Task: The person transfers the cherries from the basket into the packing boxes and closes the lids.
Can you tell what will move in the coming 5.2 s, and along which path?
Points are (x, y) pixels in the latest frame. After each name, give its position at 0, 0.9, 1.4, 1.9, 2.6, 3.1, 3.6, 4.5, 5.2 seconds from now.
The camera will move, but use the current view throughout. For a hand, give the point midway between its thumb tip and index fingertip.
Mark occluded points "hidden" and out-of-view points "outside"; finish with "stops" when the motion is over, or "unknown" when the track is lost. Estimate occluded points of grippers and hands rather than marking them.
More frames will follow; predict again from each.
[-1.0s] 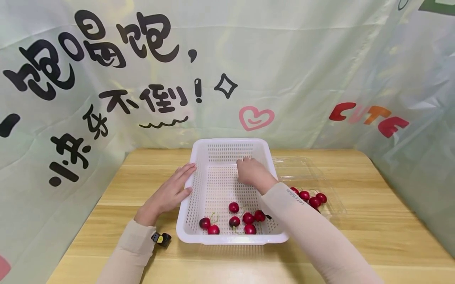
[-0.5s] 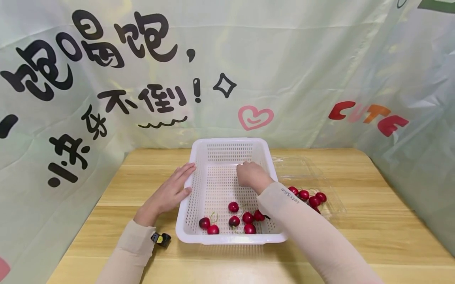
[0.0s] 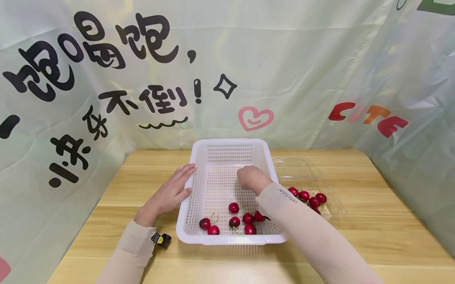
red cherry: hidden hidden hidden (230, 174) (230, 171) (236, 167) (248, 162) (277, 170) (299, 190)
right hand: (248, 183) (245, 185) (238, 176) (233, 173) (235, 173) (241, 169) (255, 165) (283, 173) (304, 194)

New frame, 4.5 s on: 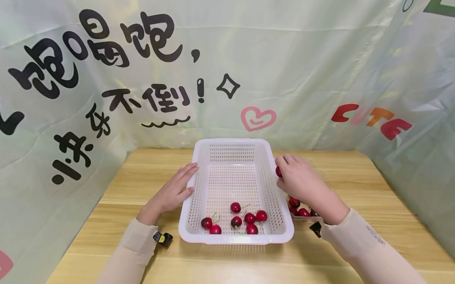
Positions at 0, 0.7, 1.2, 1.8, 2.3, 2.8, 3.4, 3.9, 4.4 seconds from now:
red cherry: (279, 171) (301, 191) (306, 200) hidden hidden hidden hidden hidden hidden
right hand: (285, 174) (306, 196) (310, 206) (298, 187) (272, 178) (241, 174) (215, 196) (206, 212) (207, 221)

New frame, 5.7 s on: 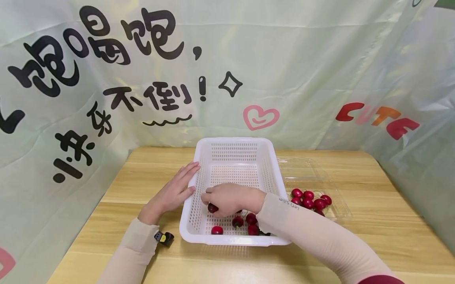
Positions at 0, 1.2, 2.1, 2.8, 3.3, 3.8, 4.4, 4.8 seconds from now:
dark red cherry with a black patch: (213, 207) (212, 186) (247, 172) (281, 174) (298, 186) (304, 193) stops
right hand: (215, 212) (214, 187) (249, 175) (283, 177) (299, 189) (304, 195) stops

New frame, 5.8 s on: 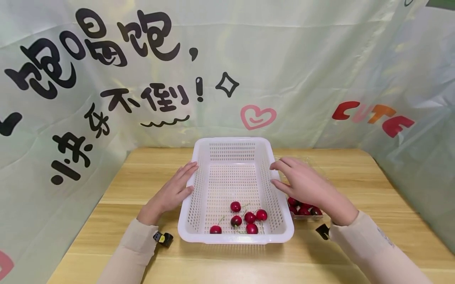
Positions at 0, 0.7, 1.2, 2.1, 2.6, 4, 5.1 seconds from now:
red cherry with a dark patch: (215, 230) (215, 230) (215, 230) (215, 230) (214, 231) (211, 205) (243, 171)
right hand: (275, 178) (231, 175) (214, 195) (211, 223) (215, 236) (213, 209) (243, 175)

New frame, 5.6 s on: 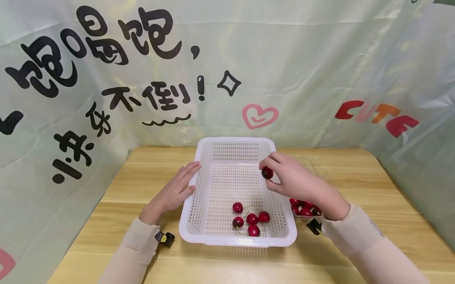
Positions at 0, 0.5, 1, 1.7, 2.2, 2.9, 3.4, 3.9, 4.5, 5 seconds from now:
red cherry with a dark patch: (267, 173) (279, 180) (290, 178) (304, 185) (295, 189) (292, 191) stops
right hand: (269, 177) (280, 183) (291, 180) (304, 187) (297, 191) (293, 193) (296, 187) (283, 178) (263, 181) (251, 183)

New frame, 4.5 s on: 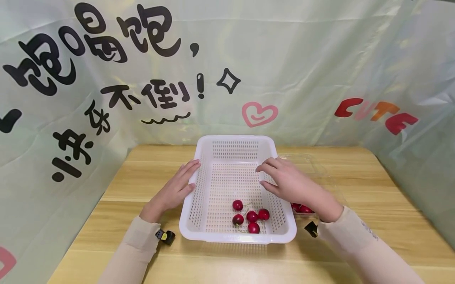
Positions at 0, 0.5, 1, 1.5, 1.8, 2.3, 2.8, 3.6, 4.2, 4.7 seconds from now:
red cherry: (237, 205) (237, 205) (237, 205) (237, 205) (237, 205) (237, 205) (235, 203) (230, 201) (225, 184) (240, 170)
right hand: (263, 179) (251, 181) (239, 180) (224, 183) (222, 189) (224, 197) (236, 205) (234, 203) (227, 187) (242, 174)

